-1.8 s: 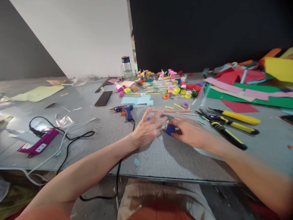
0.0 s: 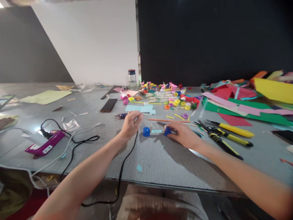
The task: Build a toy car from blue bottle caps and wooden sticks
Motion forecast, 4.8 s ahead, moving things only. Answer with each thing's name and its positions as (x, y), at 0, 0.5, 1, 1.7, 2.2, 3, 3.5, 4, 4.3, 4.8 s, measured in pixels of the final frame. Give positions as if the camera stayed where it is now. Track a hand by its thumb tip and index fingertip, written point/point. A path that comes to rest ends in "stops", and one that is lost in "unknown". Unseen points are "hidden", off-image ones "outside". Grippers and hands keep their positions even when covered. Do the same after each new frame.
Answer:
toy car frame with blue bottle caps: (157, 131) (155, 130) (159, 129) (158, 131) (158, 131) (158, 131) (160, 131) (163, 132) (164, 132) (159, 129)
left hand: (142, 114)/(139, 123) (145, 118)/(144, 120) (154, 128)/(153, 121) (153, 122)/(154, 125) (149, 115)/(152, 117) (148, 118)/(148, 121) (165, 130)/(158, 131) (164, 127)/(160, 132) (163, 126)/(160, 133) (157, 117)/(153, 116)
right hand: (169, 134)/(164, 130) (173, 122)/(175, 127) (180, 123)/(181, 127) (170, 131)/(170, 128) (167, 134)/(167, 129) (178, 123)/(178, 125) (165, 135)/(167, 131) (162, 138)/(168, 134) (161, 138)/(167, 134) (164, 135)/(168, 131)

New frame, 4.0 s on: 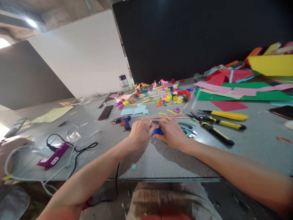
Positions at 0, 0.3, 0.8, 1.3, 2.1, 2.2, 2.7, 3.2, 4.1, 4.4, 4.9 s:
toy car frame with blue bottle caps: (154, 130) (155, 130) (149, 128) (149, 127) (156, 109) (157, 109) (157, 109) (158, 107) stops
left hand: (154, 125)/(151, 131) (153, 125)/(151, 131) (144, 117)/(141, 117) (139, 131)/(144, 122) (151, 113)/(151, 109) (152, 112)/(151, 109) (149, 113)/(150, 106) (148, 111)/(149, 105) (144, 111)/(145, 112) (162, 125)/(163, 127) (172, 132)/(175, 126)
right hand: (154, 136)/(159, 131) (154, 136)/(159, 131) (156, 132)/(160, 128) (160, 131)/(160, 126) (165, 109)/(164, 106) (165, 108)/(165, 105) (169, 110)/(170, 107) (175, 109)/(175, 106) (207, 101)/(208, 105) (193, 121)/(196, 123) (184, 128)/(185, 130)

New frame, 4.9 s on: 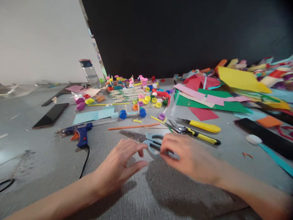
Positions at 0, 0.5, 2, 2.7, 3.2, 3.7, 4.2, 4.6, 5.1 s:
short wooden stick pieces: hidden (142, 159) (141, 163) (142, 172) (138, 168) (138, 162) (137, 161) (136, 160) (135, 165)
left hand: (145, 161)/(150, 150) (140, 158)/(144, 164) (135, 162)/(144, 166) (138, 168)/(139, 182) (141, 162)/(142, 177) (139, 159)/(139, 169) (139, 162)/(140, 172) (135, 158)/(144, 167) (135, 158)/(139, 171)
right hand: (162, 152)/(163, 155) (159, 140)/(162, 143) (171, 134)/(174, 138) (138, 164)/(145, 170) (133, 165)/(142, 166) (138, 165)/(142, 172) (138, 168)/(142, 177) (136, 168)/(136, 179) (137, 164)/(136, 177)

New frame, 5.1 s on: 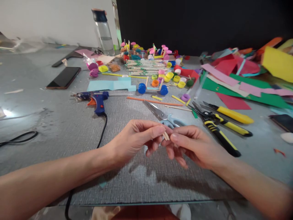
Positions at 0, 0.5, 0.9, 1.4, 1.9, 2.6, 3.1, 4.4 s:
black and yellow pliers: (215, 123) (215, 123) (215, 123) (215, 123) (215, 123) (211, 122) (237, 139) (227, 175)
short wooden stick pieces: (166, 136) (165, 132) (164, 132) (163, 138) (165, 132) (166, 130) (187, 159) (188, 174)
left hand: (166, 129)/(171, 143) (171, 136)/(174, 147) (168, 135)/(173, 146) (163, 143)/(161, 154) (160, 137)/(165, 142) (171, 137)/(172, 138) (189, 168)/(201, 173) (190, 182)/(194, 200)
right hand: (169, 135)/(165, 148) (166, 142)/(165, 148) (168, 140)/(169, 145) (166, 142)/(164, 145) (172, 141)/(169, 138) (214, 133)/(215, 123) (231, 150)/(233, 127) (233, 189)/(229, 156)

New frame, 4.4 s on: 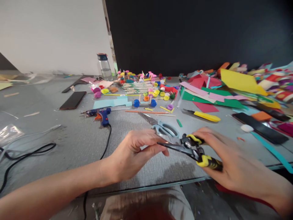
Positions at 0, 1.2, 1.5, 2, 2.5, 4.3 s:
black and yellow pliers: (196, 151) (196, 152) (198, 150) (197, 152) (196, 140) hidden
short wooden stick pieces: (166, 144) (167, 144) (168, 146) (168, 144) (163, 135) hidden
left hand: (166, 146)/(170, 157) (166, 146)/(172, 158) (169, 148)/(174, 161) (166, 146)/(171, 158) (165, 139)/(172, 145) (147, 127)/(149, 130)
right hand: (201, 159)/(193, 137) (200, 159)/(193, 138) (203, 154)/(196, 142) (201, 160)/(194, 139) (194, 148)/(191, 135) (180, 121)/(175, 127)

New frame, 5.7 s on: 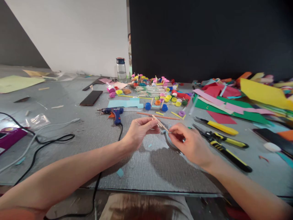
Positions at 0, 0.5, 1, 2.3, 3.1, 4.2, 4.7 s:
short wooden stick pieces: (153, 119) (154, 119) (157, 122) (164, 130) (166, 131) (166, 136) (167, 137)
long thin wooden stick: (162, 125) (163, 126) (166, 126) (168, 130) (170, 129) (169, 134) (170, 135)
left hand: (160, 120)/(160, 124) (160, 121)/(160, 125) (163, 123)/(162, 125) (167, 129)/(168, 129) (167, 126)/(171, 129) (169, 135)/(168, 140) (171, 136)/(166, 142)
right hand: (170, 135)/(171, 137) (169, 137)/(168, 137) (172, 137)/(173, 139) (169, 136)/(169, 136) (170, 133)/(177, 142) (170, 138)/(179, 146) (171, 139)/(180, 146)

